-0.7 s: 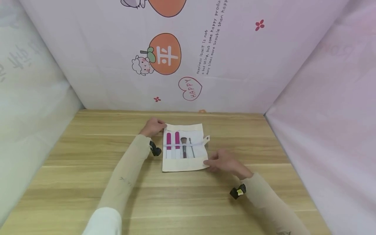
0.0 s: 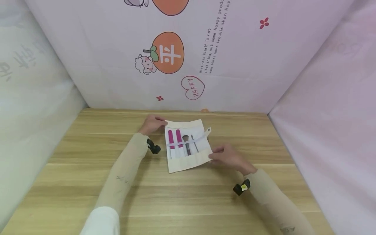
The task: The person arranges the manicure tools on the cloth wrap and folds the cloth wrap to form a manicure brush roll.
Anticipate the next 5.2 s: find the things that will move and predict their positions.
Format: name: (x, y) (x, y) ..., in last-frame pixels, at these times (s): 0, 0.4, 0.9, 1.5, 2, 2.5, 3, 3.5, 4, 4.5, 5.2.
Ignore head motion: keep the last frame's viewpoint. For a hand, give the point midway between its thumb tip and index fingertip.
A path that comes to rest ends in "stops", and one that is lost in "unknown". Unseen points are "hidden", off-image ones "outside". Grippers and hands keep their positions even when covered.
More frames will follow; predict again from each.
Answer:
cream cloth wrap with manicure tools: (187, 145) (187, 144) (186, 147) (184, 151) (185, 153) (185, 153) (185, 153) (185, 148) stops
left hand: (170, 122) (163, 127) (157, 149) (159, 170) (157, 169) (162, 165) (164, 168) (165, 159) (164, 146) (171, 158) (170, 157)
right hand: (213, 155) (218, 146) (218, 136) (211, 131) (217, 133) (217, 163) (213, 168) (213, 162) (212, 151) (211, 149) (206, 157)

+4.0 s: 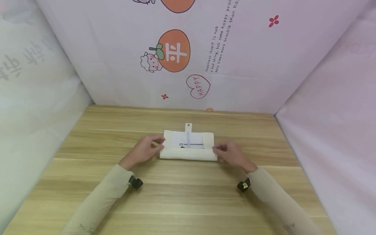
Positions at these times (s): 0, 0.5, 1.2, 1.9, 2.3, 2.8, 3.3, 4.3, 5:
cream cloth wrap with manicure tools: (189, 146) (188, 146) (188, 146) (187, 143) (188, 140) stops
left hand: (169, 145) (175, 157) (174, 155) (172, 150) (171, 143) (170, 136) (178, 136) (185, 139) (187, 139)
right hand: (217, 151) (216, 149) (210, 157) (212, 148) (211, 141) (210, 134) (211, 134) (193, 127) (193, 130)

